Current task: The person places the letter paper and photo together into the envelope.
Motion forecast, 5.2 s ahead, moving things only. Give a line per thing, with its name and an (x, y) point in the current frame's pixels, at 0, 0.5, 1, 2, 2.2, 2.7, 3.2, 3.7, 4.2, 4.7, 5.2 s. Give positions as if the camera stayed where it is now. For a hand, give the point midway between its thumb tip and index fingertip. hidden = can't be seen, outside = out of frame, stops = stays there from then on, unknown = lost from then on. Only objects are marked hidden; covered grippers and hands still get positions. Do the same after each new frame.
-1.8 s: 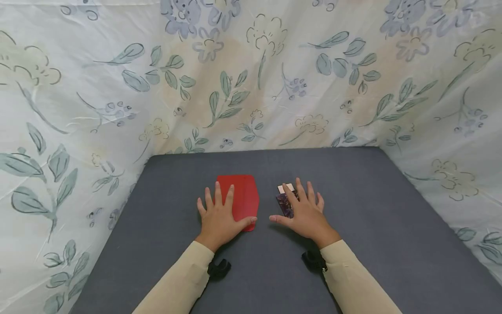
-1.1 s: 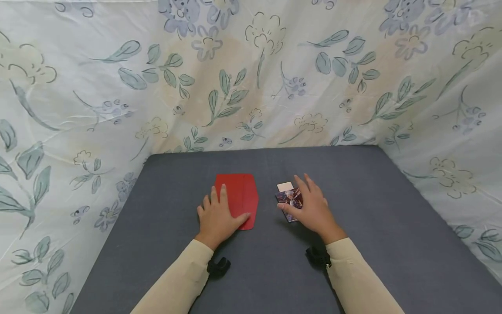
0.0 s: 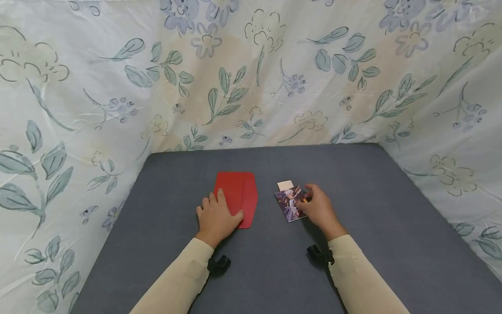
red envelope: (236, 199) (236, 199) (235, 198) (238, 199) (239, 199) (242, 200) (242, 201) (243, 200) (244, 200) (245, 202) (247, 203)
colorful photo: (292, 203) (293, 201) (290, 196) (279, 198) (276, 200) (270, 207) (263, 210) (260, 212) (257, 216) (253, 218) (252, 209)
left hand: (232, 201) (231, 202) (230, 204) (232, 204) (234, 205) (236, 206) (237, 207) (239, 207) stops
right hand: (304, 195) (307, 194) (307, 190) (295, 193) (292, 194) (284, 198) (279, 202) (274, 206) (270, 210) (264, 213) (258, 213)

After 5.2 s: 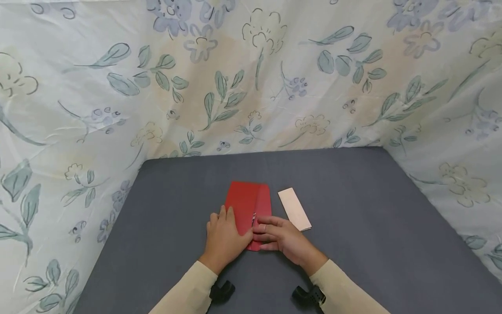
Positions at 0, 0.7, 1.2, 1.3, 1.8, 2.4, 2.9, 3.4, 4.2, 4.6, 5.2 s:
folded pale letter paper: (294, 209) (294, 209) (294, 209) (294, 209) (294, 209) (294, 209) (295, 205) (297, 207) (303, 201) (301, 204) (292, 208)
right hand: (260, 224) (260, 221) (260, 222) (261, 221) (298, 194) (307, 196) (304, 205) (305, 209) (312, 200) (311, 203) (302, 207)

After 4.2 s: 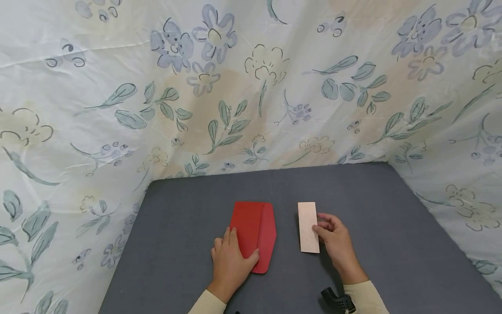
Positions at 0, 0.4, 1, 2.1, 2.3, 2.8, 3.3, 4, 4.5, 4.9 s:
folded pale letter paper: (308, 228) (306, 230) (297, 235) (284, 238) (282, 239) (280, 242) (277, 243) (273, 238) (271, 235) (271, 234)
right hand: (318, 222) (316, 225) (308, 229) (295, 233) (294, 234) (291, 236) (289, 235) (285, 230) (283, 228) (281, 227)

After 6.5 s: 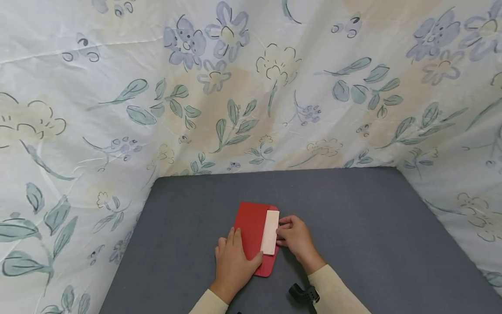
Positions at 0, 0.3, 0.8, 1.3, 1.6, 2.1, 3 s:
right hand: (279, 227) (280, 225) (279, 229) (274, 230) (273, 229) (267, 228) (266, 220)

